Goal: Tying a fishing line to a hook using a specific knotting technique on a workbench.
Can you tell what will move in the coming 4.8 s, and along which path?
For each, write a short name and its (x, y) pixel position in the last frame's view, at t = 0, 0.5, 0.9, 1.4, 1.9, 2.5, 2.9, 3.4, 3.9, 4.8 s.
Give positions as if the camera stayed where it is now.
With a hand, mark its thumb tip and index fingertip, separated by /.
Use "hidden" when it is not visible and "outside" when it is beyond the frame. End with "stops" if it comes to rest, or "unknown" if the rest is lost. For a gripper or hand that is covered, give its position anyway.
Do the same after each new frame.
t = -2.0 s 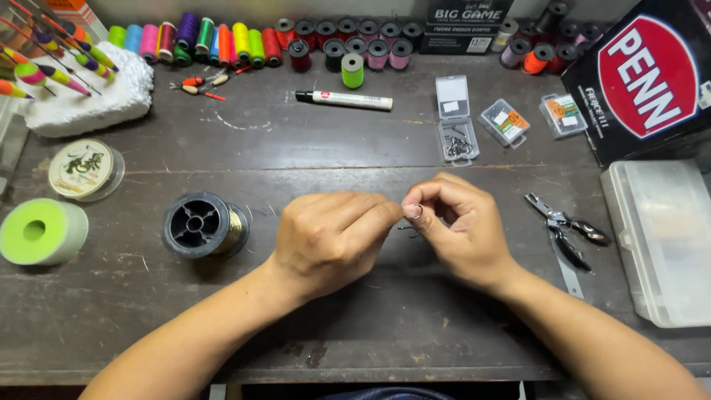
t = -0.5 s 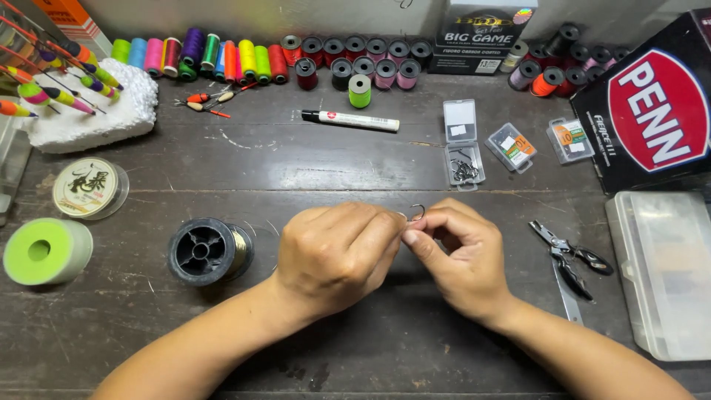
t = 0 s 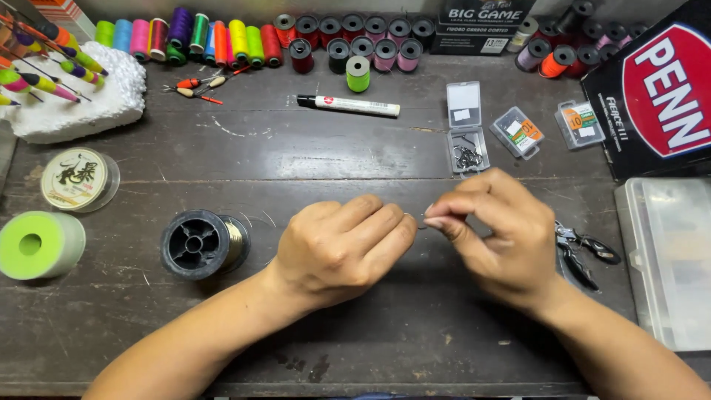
small dark fishing hook: (420, 227) (409, 218) (403, 204) (415, 225) (401, 200) (415, 229) (403, 199) (411, 222) (408, 222) (401, 204)
thin clear fishing line: (418, 219) (404, 215) (399, 212) (406, 218) (393, 212) (406, 223) (395, 209) (407, 217) (403, 214) (398, 214)
left hand: (406, 208)/(394, 234) (391, 211)/(389, 221) (377, 202)/(376, 218) (385, 210)/(387, 228) (386, 206)/(376, 219) (387, 214)/(389, 231) (385, 208)/(382, 216) (391, 213)/(385, 226) (387, 215)/(393, 224) (386, 208)/(382, 220)
right hand: (436, 214)/(432, 210) (410, 213)/(413, 218) (407, 217)/(406, 215) (411, 201)/(412, 203) (394, 221)/(398, 219) (410, 208)/(411, 207) (394, 213)/(396, 212) (414, 207)/(414, 206) (406, 203)/(404, 207) (401, 218)/(403, 214)

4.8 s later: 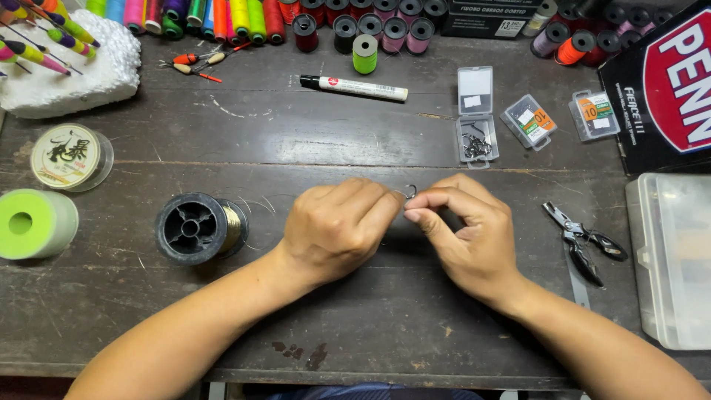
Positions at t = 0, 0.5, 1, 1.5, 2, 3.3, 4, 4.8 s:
small dark fishing hook: (410, 191) (422, 212) (416, 193) (421, 212) (419, 198) stops
thin clear fishing line: (405, 202) (415, 205) (405, 203) (417, 205) (408, 204) (413, 205) (409, 201) (420, 189)
left hand: (394, 195)/(389, 208) (399, 198)/(403, 210) (400, 201)/(396, 208) (399, 202)/(404, 216) (400, 205)/(397, 215) (399, 202)/(403, 208) stops
right hand: (408, 206)/(411, 202) (425, 187)/(427, 185) (407, 205)/(410, 207) (430, 196)/(429, 198) (416, 200)/(416, 200) (423, 206)/(419, 208) (407, 209)/(407, 208) (437, 185)/(428, 180)

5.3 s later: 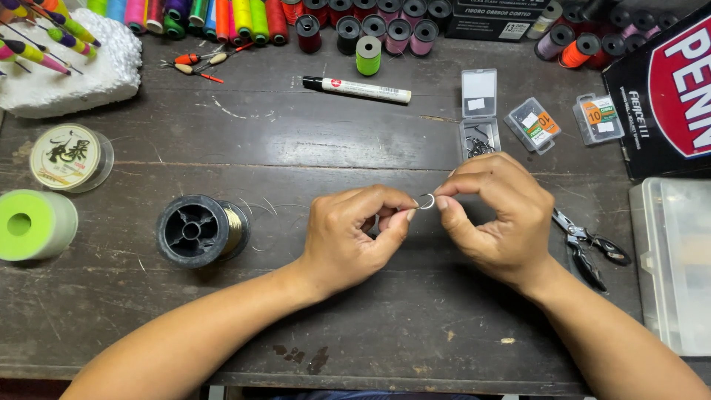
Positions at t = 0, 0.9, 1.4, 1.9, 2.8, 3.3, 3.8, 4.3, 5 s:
small dark fishing hook: (427, 201) (427, 202) (426, 200) (424, 198) (430, 202) (411, 181) (429, 205) (426, 216) (428, 220)
thin clear fishing line: (428, 198) (428, 201) (454, 182) (469, 185) (481, 192) (426, 205) (420, 211) (418, 219) (416, 224)
left hand: (406, 209)/(412, 210) (406, 209)/(413, 209) (403, 207)/(407, 212) (403, 206)/(407, 211) (405, 207)/(409, 210) (383, 189)/(391, 193) (403, 207)/(410, 210) (413, 221)/(419, 215) (414, 226)/(415, 221)
right hand: (435, 193)/(436, 193) (438, 199)/(437, 195) (515, 150)/(515, 151) (557, 150)/(558, 144) (585, 156)/(591, 148) (457, 216)/(459, 232) (429, 211)/(429, 217) (436, 212)/(438, 215) (434, 220)/(438, 222)

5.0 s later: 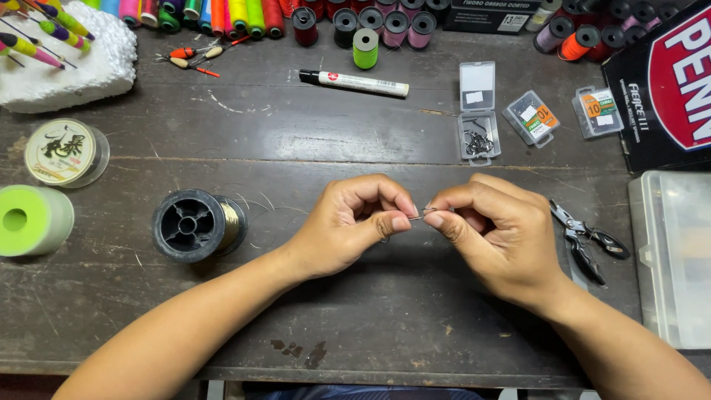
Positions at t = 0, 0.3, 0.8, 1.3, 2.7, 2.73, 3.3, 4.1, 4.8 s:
small dark fishing hook: (424, 214) (424, 215) (425, 214) (437, 200) (433, 205) (433, 206) (418, 190) (423, 202) (431, 196)
thin clear fishing line: (412, 219) (412, 219) (411, 221) (412, 203) (407, 203) (407, 204) (409, 195) (415, 205) (412, 196)
left hand: (410, 220)/(411, 216) (410, 219)/(408, 217) (411, 219)/(404, 219) (398, 199)/(409, 188) (395, 186)/(384, 198) (396, 184)/(386, 192) (402, 193)/(400, 199) (413, 197)/(416, 203) (403, 183)/(356, 222)
right hand: (430, 214)/(434, 216) (430, 213)/(432, 217) (429, 213)/(433, 219) (443, 200)/(449, 208) (441, 203)/(446, 209) (441, 203)/(446, 209) (432, 211)/(433, 191) (422, 203)/(423, 195) (435, 192)/(434, 193)

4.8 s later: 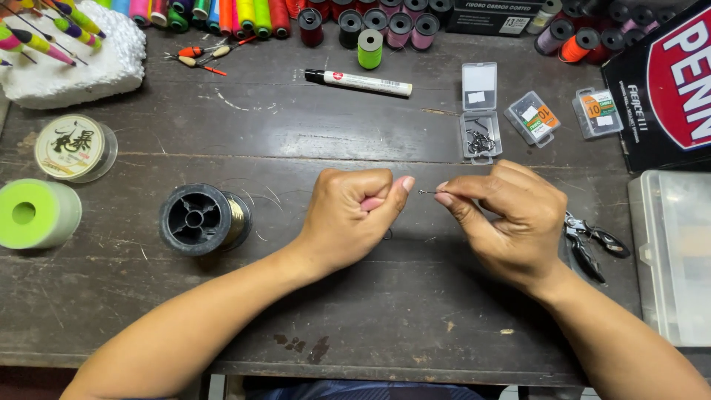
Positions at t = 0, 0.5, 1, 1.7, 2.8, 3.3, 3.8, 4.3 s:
small dark fishing hook: (434, 191) (431, 190) (420, 199) (414, 193) (410, 191) (407, 182) (400, 176) (400, 193)
thin clear fishing line: (416, 191) (413, 191) (416, 201) (426, 192) (425, 191) (426, 187) (426, 175) (428, 180)
left hand: (407, 179)/(360, 217) (403, 177)/(407, 143) (418, 200)/(430, 177) (419, 204)/(425, 181) (408, 179)/(413, 183) (401, 174)/(406, 175) (395, 170)/(394, 166) (396, 182)/(395, 183)
right hand: (438, 187)/(437, 188) (434, 184)/(432, 183) (425, 194)/(428, 187) (432, 185)/(435, 186) (435, 185)/(433, 187) (439, 176)/(438, 181) (447, 163)/(450, 163) (436, 173)/(439, 172)

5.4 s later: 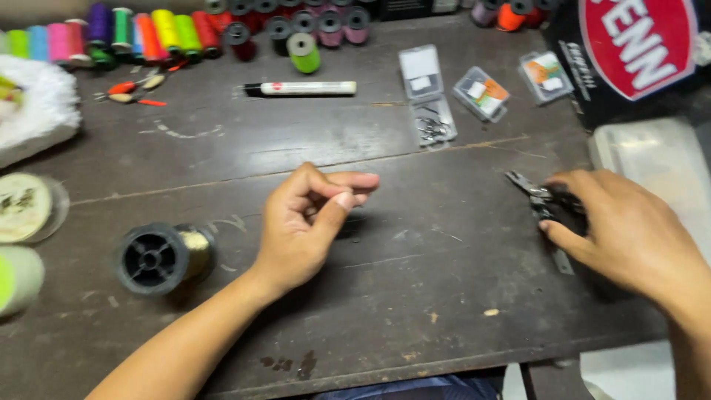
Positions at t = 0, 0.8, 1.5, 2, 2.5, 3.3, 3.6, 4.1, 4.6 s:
thin clear fishing line: hidden (368, 202) (358, 196) stops
black-handled fishing pliers: (550, 199) (417, 221) (391, 218) (385, 219) stops
right hand: (551, 232)/(554, 187) (413, 235)/(432, 226) (385, 233)/(413, 222) (376, 234)/(408, 228) (372, 231)/(408, 226) (376, 233)/(405, 230) (371, 235)/(406, 230) stops

